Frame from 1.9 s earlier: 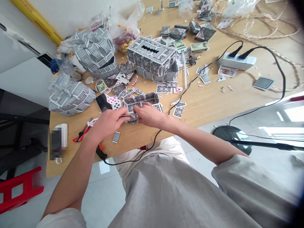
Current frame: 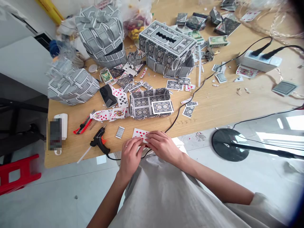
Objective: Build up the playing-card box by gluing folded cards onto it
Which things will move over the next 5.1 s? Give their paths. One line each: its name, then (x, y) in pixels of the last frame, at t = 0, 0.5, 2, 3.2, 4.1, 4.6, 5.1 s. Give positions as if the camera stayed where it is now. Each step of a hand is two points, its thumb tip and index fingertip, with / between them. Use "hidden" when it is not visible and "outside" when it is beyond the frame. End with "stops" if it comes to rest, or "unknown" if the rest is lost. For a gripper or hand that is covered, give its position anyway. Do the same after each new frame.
left hand: (143, 146)/(144, 141) (142, 143)/(142, 143) (138, 148)/(144, 141) (142, 150)/(145, 140) (139, 147)/(141, 139) (135, 146)/(141, 141) (138, 144)/(140, 141)
right hand: (146, 143)/(145, 142) (147, 140)/(148, 144) (149, 137)/(148, 140) (155, 147)/(146, 142) (147, 147)/(143, 145) (142, 144)/(143, 146) (140, 141)/(141, 141)

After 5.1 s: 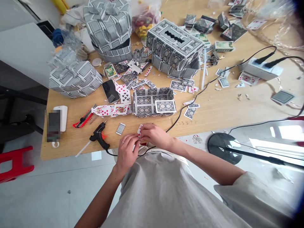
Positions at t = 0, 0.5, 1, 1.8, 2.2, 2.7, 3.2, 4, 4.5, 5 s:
black hot glue gun: (98, 134) (98, 134) (98, 134) (98, 134) (98, 134) (98, 134) (98, 134) (95, 132) (112, 157) (126, 158)
left hand: (138, 141)/(141, 139) (139, 140)/(142, 138) (139, 147)/(143, 140) (139, 150)/(144, 141) (139, 150)/(144, 141) (138, 150)/(146, 140) (139, 150)/(145, 143) (103, 141)/(102, 143) (121, 163)/(121, 160) (130, 160)/(127, 165)
right hand: (141, 139)/(141, 139) (146, 136)/(141, 137) (144, 138)/(142, 139) (151, 144)/(144, 141) (154, 144)/(144, 138) (153, 145)/(144, 139) (146, 142)/(143, 141) (143, 141)/(144, 143) stops

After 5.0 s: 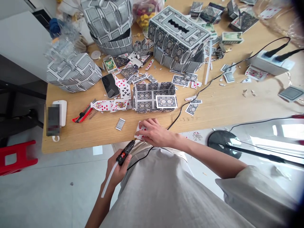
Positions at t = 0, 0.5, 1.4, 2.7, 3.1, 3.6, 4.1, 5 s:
black hot glue gun: (125, 153) (125, 151) (109, 151) (116, 142) (128, 135) (131, 135) (125, 140) (112, 152)
left hand: (129, 155)/(126, 159) (129, 154)/(126, 160) (116, 151)/(119, 158) (127, 142)/(123, 144) (136, 136)/(131, 138) (136, 136)/(132, 135) unknown
right hand: (141, 138)/(136, 135) (141, 138)/(136, 134) (141, 138)/(137, 134) (139, 134)/(140, 132) (140, 133)/(141, 134) (146, 127)/(146, 130) (160, 136)/(160, 138) (146, 132)/(143, 134)

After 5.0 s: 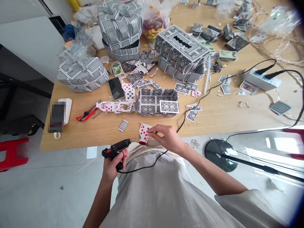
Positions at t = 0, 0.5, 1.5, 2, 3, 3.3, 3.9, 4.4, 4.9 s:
red diamonds number card: (144, 132) (144, 131) (143, 131) (143, 131) (146, 131) (145, 131) (143, 129) (142, 133) (127, 125)
black hot glue gun: (116, 151) (126, 147) (127, 148) (123, 149) (111, 142) (97, 137) (95, 130) (99, 129) (93, 130)
left hand: (122, 154)/(125, 157) (131, 148)/(131, 156) (132, 149)/(129, 159) (129, 150)/(129, 155) (115, 142)/(118, 146) (101, 135)/(107, 139) (100, 128)/(105, 132) (101, 128)/(109, 132) (98, 130)/(104, 128)
right hand: (149, 134)/(146, 136) (147, 141)/(144, 141) (147, 137)/(146, 139) (145, 135)/(144, 135) (149, 148)/(142, 141) (147, 146)/(141, 141) (144, 142)/(140, 137) (145, 142)/(142, 143) (130, 132)/(128, 134)

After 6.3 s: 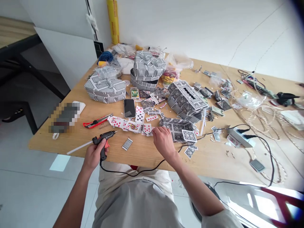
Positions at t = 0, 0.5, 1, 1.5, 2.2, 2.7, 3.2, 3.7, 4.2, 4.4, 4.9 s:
colorful face card: (133, 127) (133, 127) (135, 126) (137, 154) (137, 152) (136, 151) stops
left hand: (105, 139)/(107, 148) (106, 140)/(107, 149) (107, 137)/(108, 150) (106, 143)/(99, 154) (139, 160)/(140, 159) (137, 157)/(136, 157) (137, 157)/(134, 158) (134, 156)/(134, 157) (140, 171)/(145, 156) stops
right hand: (154, 131)/(152, 134) (146, 129)/(145, 124) (137, 128)/(134, 128) (147, 156)/(141, 157) (144, 162)/(141, 161) (143, 155)/(141, 158) stops

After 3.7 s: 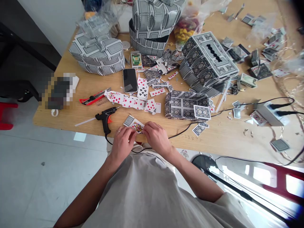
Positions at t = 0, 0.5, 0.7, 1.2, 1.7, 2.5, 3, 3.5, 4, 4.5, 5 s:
colorful face card: (138, 127) (137, 127) (137, 127) (137, 127) (138, 128) (147, 133) (148, 132) (146, 131) stops
left hand: (135, 134)/(136, 134) (141, 147)/(147, 134) (142, 147)/(146, 133) (142, 146)/(146, 133) (144, 144)/(147, 133) (138, 141)/(144, 136) (140, 143)/(143, 137) (139, 139)/(142, 139) (141, 137)/(141, 138) (142, 137)/(142, 139) (141, 135)/(142, 135)
right hand: (143, 130)/(143, 132) (144, 130)/(143, 132) (144, 131)/(143, 133) (144, 132)/(143, 134) (149, 132)/(143, 131) (147, 147)/(140, 144) (144, 144)/(142, 143) (145, 138)/(144, 140) stops

